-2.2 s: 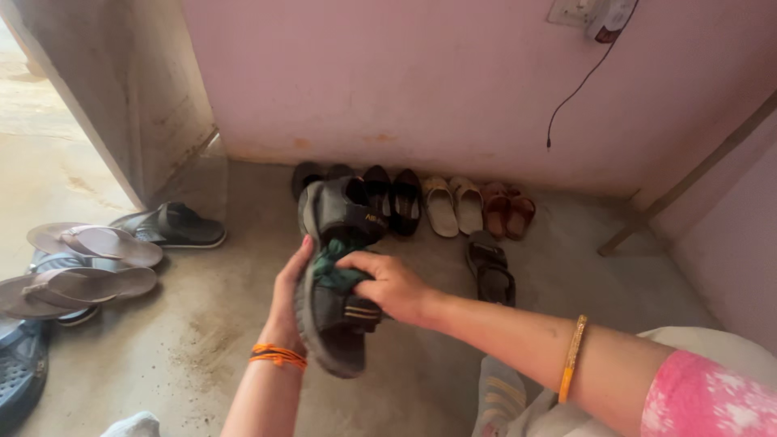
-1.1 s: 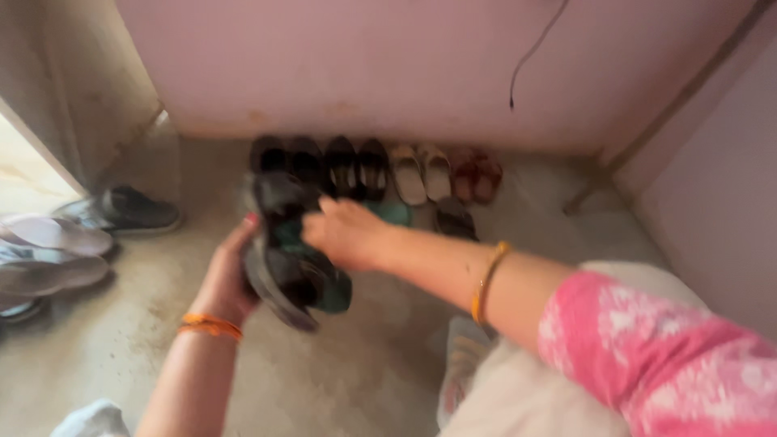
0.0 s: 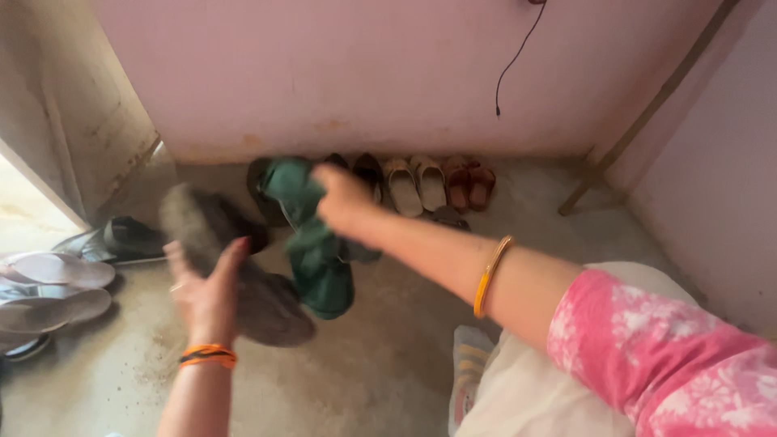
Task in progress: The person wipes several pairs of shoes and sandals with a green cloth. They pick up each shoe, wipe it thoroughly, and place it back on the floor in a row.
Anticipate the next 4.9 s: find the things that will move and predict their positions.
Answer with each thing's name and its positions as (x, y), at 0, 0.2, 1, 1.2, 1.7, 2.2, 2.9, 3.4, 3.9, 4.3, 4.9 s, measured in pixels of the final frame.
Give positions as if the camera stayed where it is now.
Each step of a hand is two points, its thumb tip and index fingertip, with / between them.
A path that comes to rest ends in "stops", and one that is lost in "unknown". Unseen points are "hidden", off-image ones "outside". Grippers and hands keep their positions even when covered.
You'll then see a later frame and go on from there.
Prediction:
black strap sandal: (237, 269) (260, 265) (338, 338) (331, 345) (338, 334) stops
green cloth: (311, 240) (320, 227) (356, 249) (353, 250) (240, 277) (271, 284) (220, 277) (211, 265) (224, 309) (218, 254) (262, 246)
left hand: (244, 244)/(173, 247) (256, 253)/(213, 250) (320, 330)/(321, 333) (302, 335)/(286, 335) (98, 192)/(162, 225) (166, 265)/(165, 253) (182, 228)/(185, 220) (229, 279)/(216, 279) (210, 242)/(208, 239) (137, 258)/(127, 244) (244, 296)/(237, 284)
right hand: (327, 204)/(313, 179) (332, 199)/(307, 178) (368, 220)/(348, 201) (358, 225)/(337, 208) (242, 269)/(235, 261) (211, 234)/(196, 230) (184, 251)/(192, 187) (172, 159)/(176, 102) (236, 257)/(222, 213) (220, 198)/(213, 193) (240, 126)/(241, 94)

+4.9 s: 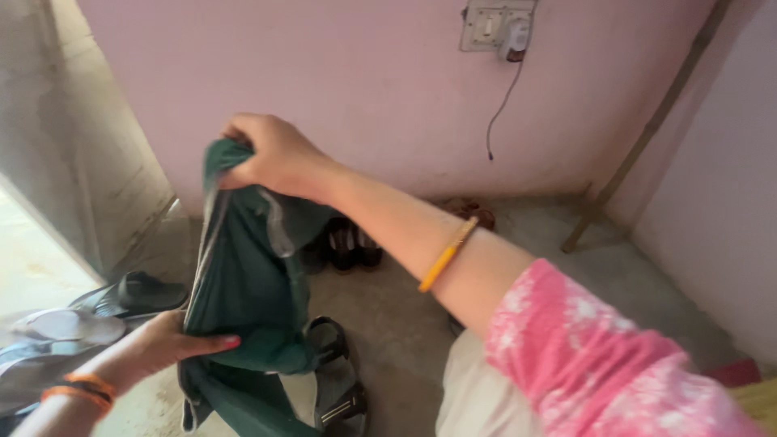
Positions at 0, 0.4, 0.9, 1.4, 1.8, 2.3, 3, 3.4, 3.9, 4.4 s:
green cloth: (249, 291) (218, 273) (207, 279) (194, 263) (180, 234) (269, 317) (232, 239) (235, 208) (265, 203) (224, 260)
left hand: (235, 339)/(230, 327) (100, 351)/(114, 331) (104, 249)/(94, 238) (124, 169)/(114, 166) (121, 155)/(125, 156) (216, 175)/(201, 179) (224, 213)/(214, 201) (203, 205)/(194, 224) (262, 268)/(258, 266) (143, 172)/(142, 171)
right hand: (222, 187)/(225, 158) (260, 178)/(261, 180) (309, 204)/(306, 204) (254, 148)/(252, 140) (236, 159)/(227, 155) (208, 224)/(205, 212) (204, 144)/(177, 112) (201, 129)/(193, 73) (220, 101)/(238, 71) (302, 198)/(300, 196)

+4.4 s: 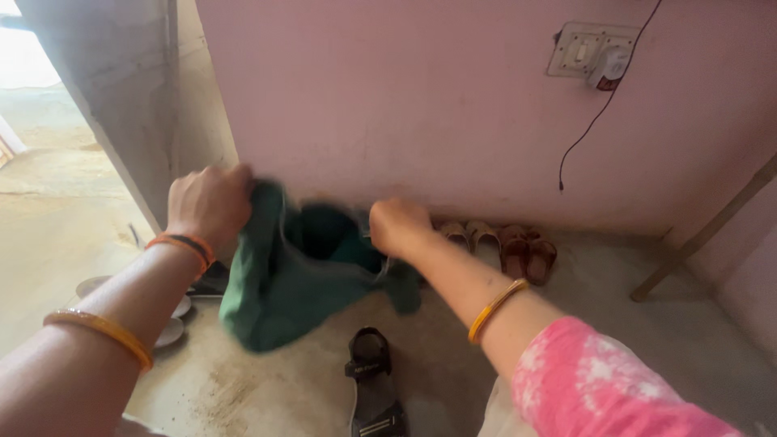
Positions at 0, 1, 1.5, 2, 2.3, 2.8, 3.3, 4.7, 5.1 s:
black strap sandal: (375, 391) (375, 391) (375, 391) (375, 391) (375, 391) (375, 391) (375, 391) (396, 415) (381, 377)
green cloth: (303, 273) (314, 246) (329, 279) (330, 264) (286, 261) (301, 261) (347, 241) (378, 351) (376, 405)
left hand: (248, 185)/(247, 183) (344, 205)/(341, 203) (315, 175)/(319, 184) (336, 228)/(335, 216) (325, 252)/(335, 209) (311, 223)/(305, 207) (328, 204)/(340, 205) (368, 372)/(364, 381) (363, 360)/(362, 379)
right hand: (380, 221)/(378, 219) (323, 157)/(328, 149) (311, 272)/(308, 248) (323, 199)/(323, 212) (326, 257)/(321, 165) (322, 247)/(330, 198) (332, 259)/(347, 169) (393, 345)/(382, 310) (382, 403)/(375, 360)

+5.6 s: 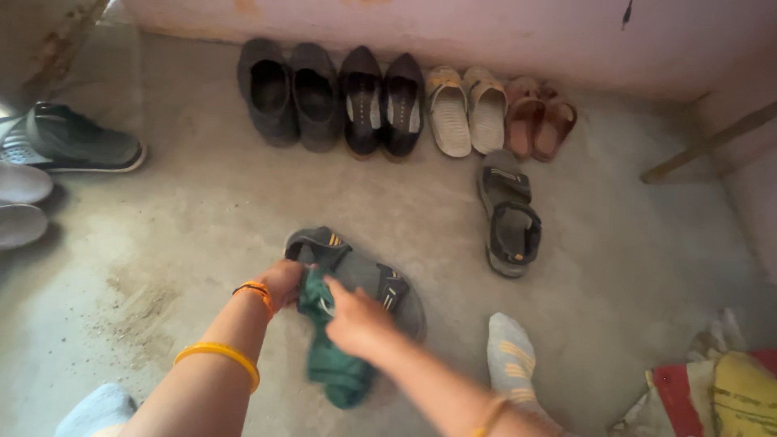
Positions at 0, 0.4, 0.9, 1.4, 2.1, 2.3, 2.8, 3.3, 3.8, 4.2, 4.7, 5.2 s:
black strap sandal: (358, 279) (353, 263) (345, 263) (363, 296) (353, 289) (352, 281) (351, 282) (347, 282) (348, 286) (346, 283) (333, 283) (333, 293)
green cloth: (330, 342) (316, 293) (331, 269) (433, 256) (417, 261) (384, 332) (378, 317) (376, 304) (383, 284) (387, 291) (386, 338) (370, 271)
left hand: (312, 267)/(315, 276) (307, 265)/(312, 271) (311, 263)/(312, 274) (343, 277)/(333, 270) (368, 268)/(382, 286) (361, 257)/(393, 285) (347, 251)/(380, 268) (332, 249)/(380, 279) (333, 251)/(376, 271) (338, 250)/(384, 269) (351, 271)/(360, 289) (304, 265)/(319, 273)
right hand: (338, 324)/(331, 277) (332, 298)/(329, 247) (346, 257)/(342, 213) (442, 242)/(449, 203) (427, 251)/(447, 224) (390, 349)/(403, 297) (386, 328)/(390, 288) (383, 306)/(397, 261) (394, 276)/(408, 241) (397, 276)/(410, 245) (393, 326)/(374, 300) (387, 288)/(356, 256)

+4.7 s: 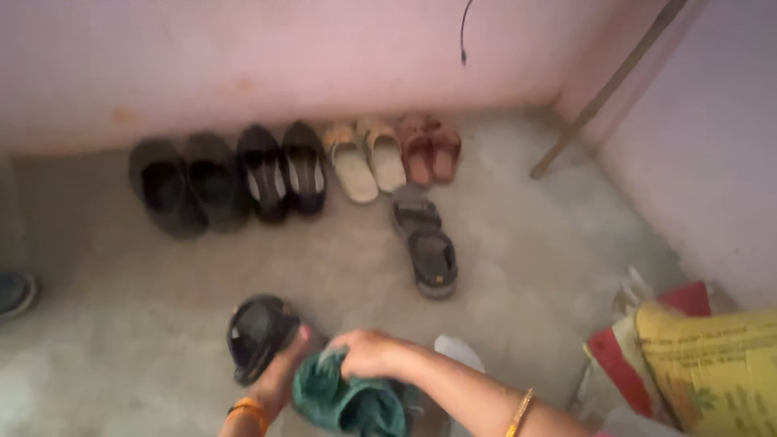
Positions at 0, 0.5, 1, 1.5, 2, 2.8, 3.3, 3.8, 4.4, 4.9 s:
black strap sandal: (289, 352) (290, 363) (288, 348) (295, 367) (291, 345) (276, 324) (299, 356) (262, 376) (253, 369) (266, 376)
green cloth: (344, 395) (312, 332) (307, 342) (333, 304) (339, 257) (318, 356) (352, 263) (331, 346) (325, 376) (348, 411)
left hand: (302, 335)/(319, 350) (254, 343)/(272, 346) (255, 341)/(278, 349) (282, 330)/(289, 329) (299, 330)/(301, 323) (288, 350)/(284, 335) (287, 341)/(285, 340) (289, 344)/(294, 348) (295, 348)/(300, 349) (295, 351)/(299, 351)
right hand: (346, 380)/(325, 359) (333, 343)/(295, 322) (317, 387)/(285, 341) (348, 310)/(346, 281) (357, 269)/(356, 226) (334, 395)/(323, 351) (365, 263)/(378, 230) (345, 324)/(342, 291) (349, 355)/(340, 325) (342, 415)/(324, 375)

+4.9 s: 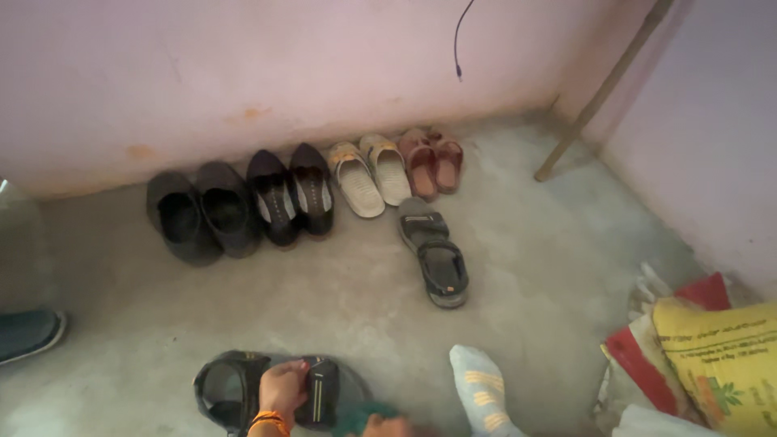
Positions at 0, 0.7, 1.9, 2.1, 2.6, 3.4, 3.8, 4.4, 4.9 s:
black strap sandal: (277, 392) (287, 398) (272, 352) (276, 365) (277, 358) (287, 349) (285, 329) (277, 319) (276, 313)
green cloth: (361, 420) (315, 384) (274, 425) (325, 377) (353, 347) (348, 355) (332, 387) (326, 394) (307, 301)
left hand: (305, 365)/(308, 365) (266, 359)/(310, 366) (236, 427)/(238, 427) (240, 409)/(216, 418) (296, 414)/(265, 378) (317, 396)/(317, 367) (314, 351)/(312, 330) (303, 340)/(304, 334) (298, 349)/(294, 349)
right hand: (356, 425)/(334, 386) (308, 413)/(299, 376) outside (339, 375)/(319, 359) (368, 341)/(361, 304) (365, 348)/(359, 314) (345, 408)/(326, 374) (327, 373)/(307, 361) (312, 276)/(300, 260)

